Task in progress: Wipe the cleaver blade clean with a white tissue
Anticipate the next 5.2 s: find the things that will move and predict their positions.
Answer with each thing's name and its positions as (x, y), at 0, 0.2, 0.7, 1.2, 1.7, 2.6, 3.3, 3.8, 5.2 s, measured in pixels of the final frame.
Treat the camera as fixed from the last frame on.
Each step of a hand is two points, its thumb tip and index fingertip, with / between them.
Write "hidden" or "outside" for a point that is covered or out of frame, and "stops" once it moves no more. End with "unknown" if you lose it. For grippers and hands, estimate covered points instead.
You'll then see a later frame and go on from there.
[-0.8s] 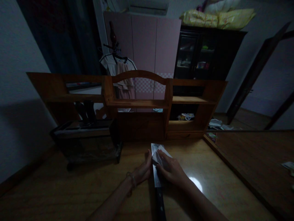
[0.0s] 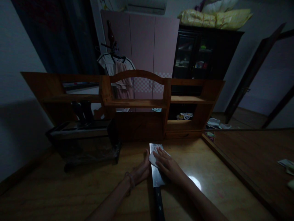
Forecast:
white tissue: (155, 157) (158, 154) (159, 154) (159, 155) (157, 154) (156, 159) (155, 162) (165, 161) (163, 169)
right hand: (158, 164)/(154, 153) (160, 159)/(157, 150) (162, 157)/(158, 149) (162, 160)/(159, 150) (161, 162)/(157, 151) (160, 164)/(153, 154) (159, 168)/(152, 160) (169, 156)/(164, 160) (166, 164)/(164, 171)

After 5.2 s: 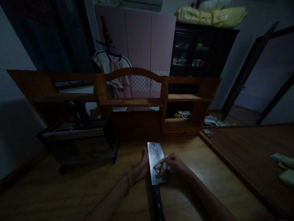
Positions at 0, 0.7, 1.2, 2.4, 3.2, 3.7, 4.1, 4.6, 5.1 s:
white tissue: (161, 167) (174, 147) (160, 155) (151, 165) (154, 171) (165, 181) (163, 161) (155, 147) (159, 162)
left hand: (147, 148)/(164, 156) (150, 148)/(164, 152) (149, 147)/(163, 151) (149, 148)/(162, 154) (150, 149)/(162, 155) (155, 157)/(157, 151) stops
right hand: (164, 162)/(162, 169) (178, 147)/(176, 150) (159, 160)/(154, 154) (154, 168)/(147, 160) (160, 176)/(149, 167) (174, 186)/(163, 173) (168, 166)/(158, 156) (162, 150)/(153, 142) (166, 168)/(157, 157)

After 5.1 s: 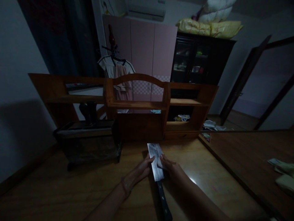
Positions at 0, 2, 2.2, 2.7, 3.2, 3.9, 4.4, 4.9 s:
white tissue: (161, 162) (164, 179) (169, 178) (158, 170) (158, 177) (165, 168) (161, 175) (162, 163)
right hand: (167, 168)/(159, 157) (172, 183)/(160, 176) (176, 182)/(165, 174) (164, 174)/(154, 166) (160, 180)/(155, 168) (171, 174)/(162, 163) (166, 183)/(157, 171) (166, 166)/(160, 157)

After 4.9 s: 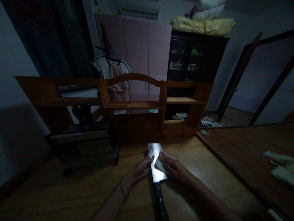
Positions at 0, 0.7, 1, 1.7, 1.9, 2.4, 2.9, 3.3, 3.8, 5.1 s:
white tissue: (161, 163) (158, 152) (160, 167) (159, 147) (152, 147) (155, 157) (156, 158) (157, 166) (165, 172) (168, 180)
left hand: (156, 157)/(159, 151) (156, 156)/(158, 150) (156, 155)/(158, 152) (152, 150)/(161, 152) (150, 148)/(161, 149) (151, 149)/(162, 153) (150, 149)/(162, 153) (149, 149)/(162, 154) (151, 150)/(164, 155) (152, 150)/(161, 154)
right hand: (165, 166)/(159, 157) (161, 157)/(156, 147) (168, 176)/(161, 159) (156, 153)/(152, 143) (152, 154)/(147, 145) (160, 164)/(154, 154) (160, 166)/(155, 154) (161, 173)/(154, 161) (171, 179)/(162, 167) (180, 186)/(164, 176)

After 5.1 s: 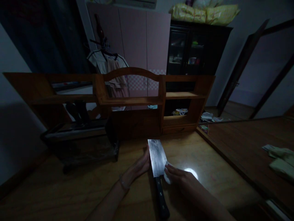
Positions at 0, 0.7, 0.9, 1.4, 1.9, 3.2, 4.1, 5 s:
steel cleaver with black handle: (158, 169) (157, 169) (157, 168) (157, 169) (156, 168) hidden (151, 156) (152, 155)
white tissue: (168, 175) (156, 149) (157, 144) (157, 147) (154, 161) (157, 155) (164, 167) (162, 176)
right hand: (180, 180)/(164, 171) (161, 154)/(153, 147) (163, 148)/(155, 141) (161, 153)/(153, 144) (160, 168)/(149, 158) (164, 165)/(153, 154) (171, 173)/(161, 162) (173, 189)/(159, 173)

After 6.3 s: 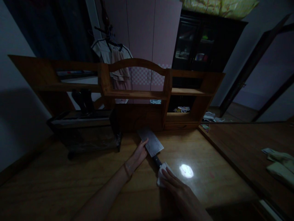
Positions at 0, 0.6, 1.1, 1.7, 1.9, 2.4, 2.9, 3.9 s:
white tissue: (163, 175) (155, 163) (161, 172) (160, 169) (155, 161) (162, 172) (158, 166) (162, 174)
left hand: (149, 139)/(150, 137) (153, 145)/(150, 137) stops
right hand: (171, 197)/(160, 175) (166, 172)/(152, 160) (174, 185)/(159, 171) (172, 180)/(157, 168) (165, 172)/(152, 159) (175, 184)/(160, 171) (169, 179)/(153, 164) (172, 183)/(158, 170)

